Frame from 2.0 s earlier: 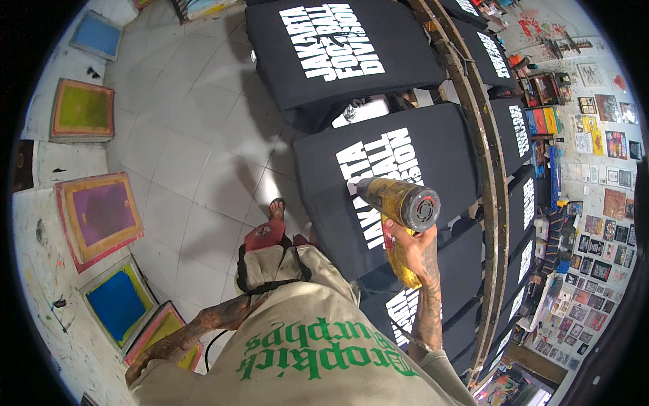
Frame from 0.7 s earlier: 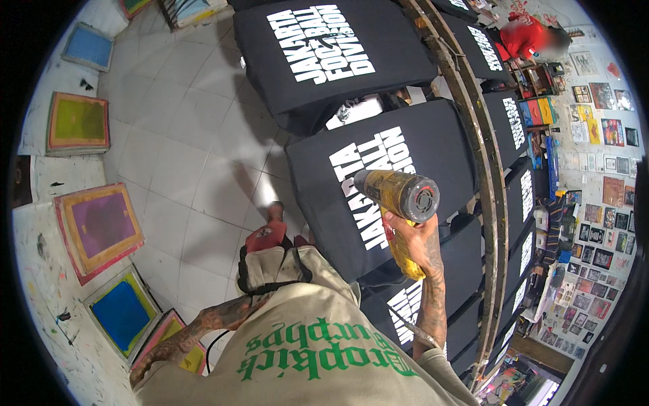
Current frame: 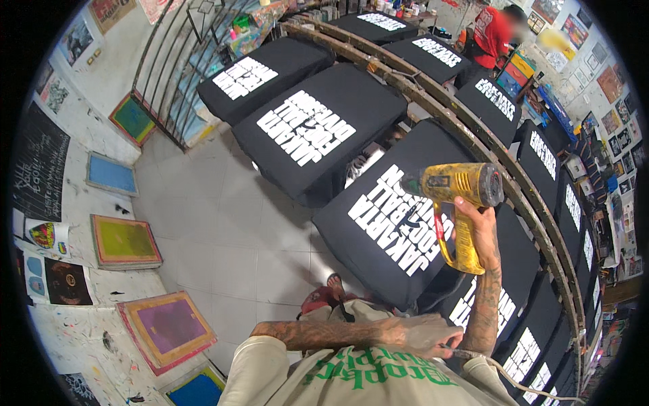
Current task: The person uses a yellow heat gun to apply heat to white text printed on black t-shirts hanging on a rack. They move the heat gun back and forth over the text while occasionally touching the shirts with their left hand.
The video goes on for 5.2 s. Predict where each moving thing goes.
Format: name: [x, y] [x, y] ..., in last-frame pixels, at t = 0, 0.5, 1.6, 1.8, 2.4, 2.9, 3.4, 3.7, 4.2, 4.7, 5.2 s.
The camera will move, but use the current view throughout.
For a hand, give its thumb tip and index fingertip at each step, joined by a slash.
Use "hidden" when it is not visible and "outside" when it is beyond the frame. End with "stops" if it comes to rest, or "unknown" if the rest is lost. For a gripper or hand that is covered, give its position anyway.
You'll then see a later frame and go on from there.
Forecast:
yellow heat gun: [456, 190] [467, 223] [445, 215] [420, 216] [406, 209] [414, 214] [417, 212] [416, 213] [412, 207] [397, 213] [393, 216]
black power cord: [458, 353] [344, 322] [315, 342] [335, 359] [340, 364] [351, 362] [379, 343] [381, 343] [381, 335] stops
left hand: [448, 357]/[451, 345] [342, 337]/[356, 313] [310, 349]/[335, 325] [323, 339]/[337, 345] [352, 359]/[359, 350] [364, 354]/[379, 339] [385, 334]/[392, 341] [385, 332]/[374, 346] [382, 323]/[379, 335] [384, 319]/[380, 334] [384, 316]/[389, 328]
right hand: [457, 201]/[455, 195] [468, 234]/[468, 226] [445, 233]/[445, 219] [423, 235]/[421, 209] [410, 226]/[408, 208] [419, 231]/[417, 223] [423, 226]/[421, 220] [425, 229]/[420, 221] [414, 225]/[412, 217] [401, 232]/[398, 224] [397, 234]/[395, 226]

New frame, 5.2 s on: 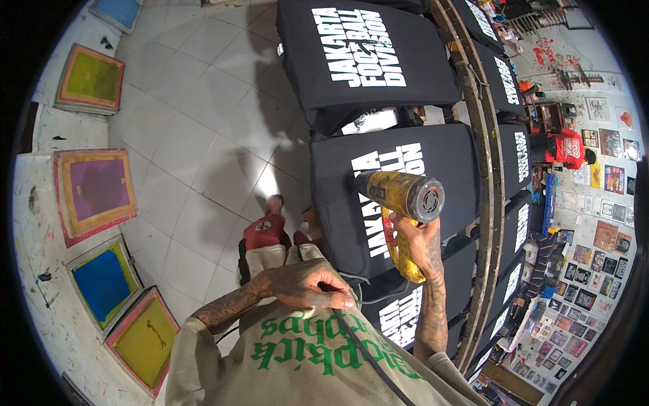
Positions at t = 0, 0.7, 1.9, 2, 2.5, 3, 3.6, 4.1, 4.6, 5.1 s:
yellow heat gun: [403, 197] [403, 190] [422, 189] [425, 183] [419, 176] [407, 179] [404, 176] [411, 170] [426, 164] [436, 166]
left hand: [354, 304]/[345, 312] [355, 302]/[341, 313] [353, 299]/[334, 309] [351, 299]/[336, 309] [349, 301]/[335, 308] [352, 300]/[336, 308] [350, 298]/[340, 304] [351, 298]/[329, 305] stops
right hand: [397, 217]/[397, 207] [392, 211]/[394, 199] [417, 206]/[418, 193] [417, 201]/[418, 189] [414, 194]/[412, 184] [404, 199]/[402, 190] [397, 197]/[396, 187] [404, 192]/[407, 179] [420, 178]/[422, 168] [429, 179]/[431, 171]

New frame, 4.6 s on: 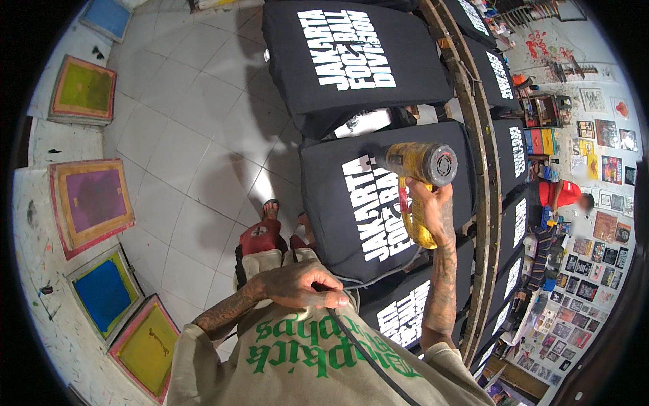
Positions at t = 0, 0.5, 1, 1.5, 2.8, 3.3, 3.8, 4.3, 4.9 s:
yellow heat gun: [418, 165] [428, 167] [436, 165] [436, 161] [436, 175] [431, 182] [425, 185] [437, 188] [431, 195]
right hand: [411, 180]/[414, 170] [421, 181]/[423, 172] [431, 178]/[433, 170] [431, 172]/[432, 165] [431, 187]/[434, 177] [425, 193]/[426, 188] [424, 200]/[423, 192] [434, 199]/[436, 191] [428, 211]/[428, 203]

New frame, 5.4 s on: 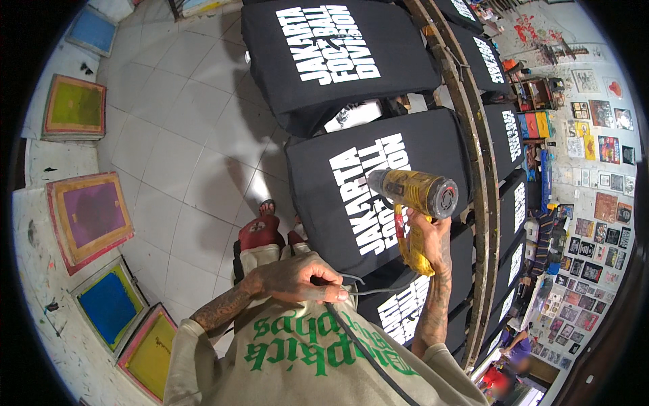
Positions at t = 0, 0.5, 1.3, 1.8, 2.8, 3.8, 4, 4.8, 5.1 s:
yellow heat gun: [415, 194] [422, 192] [429, 189] [424, 178] [424, 199] [424, 213] [434, 212] stops
black power cord: [335, 312] [335, 312] [338, 311] [338, 310] [339, 316] [330, 325] [331, 331] [395, 323] [395, 332]
left hand: [344, 296]/[318, 303] [346, 298]/[316, 301] [348, 296]/[316, 297] [349, 295]/[318, 299] [348, 304]/[318, 304] [344, 312]/[311, 311] [344, 319]/[320, 323] [322, 192]/[309, 169] [305, 148]/[285, 130]
right hand: [411, 213]/[411, 202] [418, 206]/[419, 201] [422, 203]/[424, 193] [421, 193]/[422, 185] [421, 217]/[422, 208] [424, 228]/[426, 219] [427, 230]/[430, 218] stops

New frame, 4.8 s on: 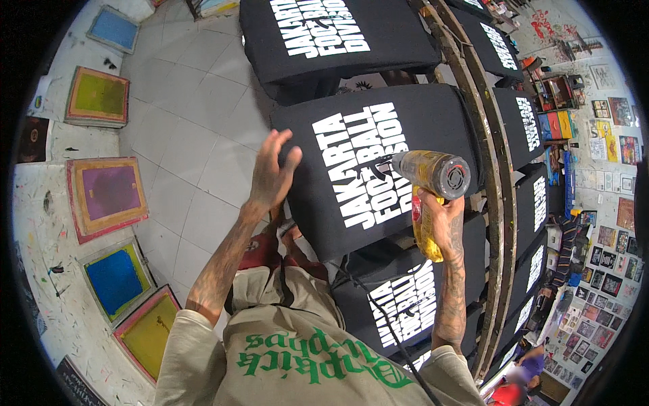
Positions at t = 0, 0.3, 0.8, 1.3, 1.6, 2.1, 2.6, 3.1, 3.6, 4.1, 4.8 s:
yellow heat gun: [432, 176] [430, 178] [409, 181] [413, 194] [413, 197] [403, 184] [415, 196] [422, 200] [407, 204] [420, 200] [408, 201]
black power cord: [377, 307] [377, 318] [381, 322] [378, 318] [375, 322] [377, 325] [384, 327] [383, 332] stops
left hand: [301, 155]/[292, 135] [296, 122]/[277, 105] stops
right hand: [424, 196]/[426, 182] [421, 196]/[424, 182] [403, 201]/[408, 187] [411, 213]/[413, 199] [411, 215]/[411, 202] [394, 205]/[398, 192] [412, 216]/[414, 202] [413, 219]/[416, 205] [405, 224]/[409, 208] [410, 219]/[417, 203] [404, 219]/[409, 204]

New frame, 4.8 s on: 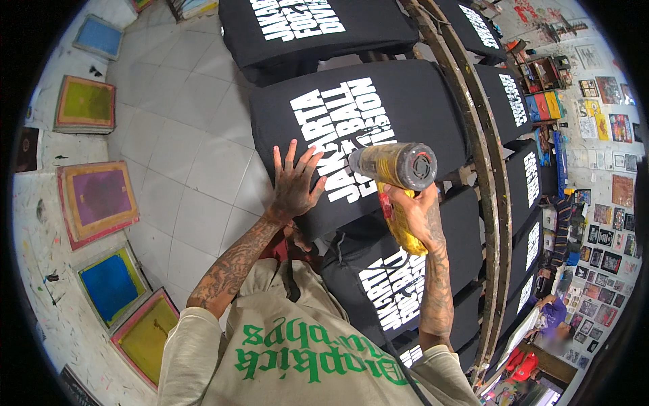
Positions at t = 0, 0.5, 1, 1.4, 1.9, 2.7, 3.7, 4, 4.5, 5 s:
yellow heat gun: [393, 168] [418, 176] [419, 186] [400, 189] [410, 199] [414, 207] [413, 210] [411, 218] [409, 219] [414, 208]
black power cord: [374, 313] [374, 314] [380, 314] [369, 319] [375, 320] [359, 326] [326, 273] [329, 294] [310, 292] [323, 282]
left hand: [324, 179]/[321, 154] [323, 178]/[320, 152] [323, 177]/[319, 152] [322, 177]/[318, 153] [321, 177]/[318, 153] [317, 177]/[313, 152] [293, 150]/[296, 125] [290, 127]/[300, 105] [283, 131]/[302, 112] [283, 132]/[301, 112]
right hand: [390, 188]/[395, 173] [409, 195]/[415, 179] [409, 205]/[417, 188] [392, 209]/[401, 193] [397, 218]/[408, 201] [400, 225]/[418, 202] [388, 210]/[422, 203] [390, 220]/[405, 221] [394, 221]/[405, 222] [403, 209]/[414, 213]

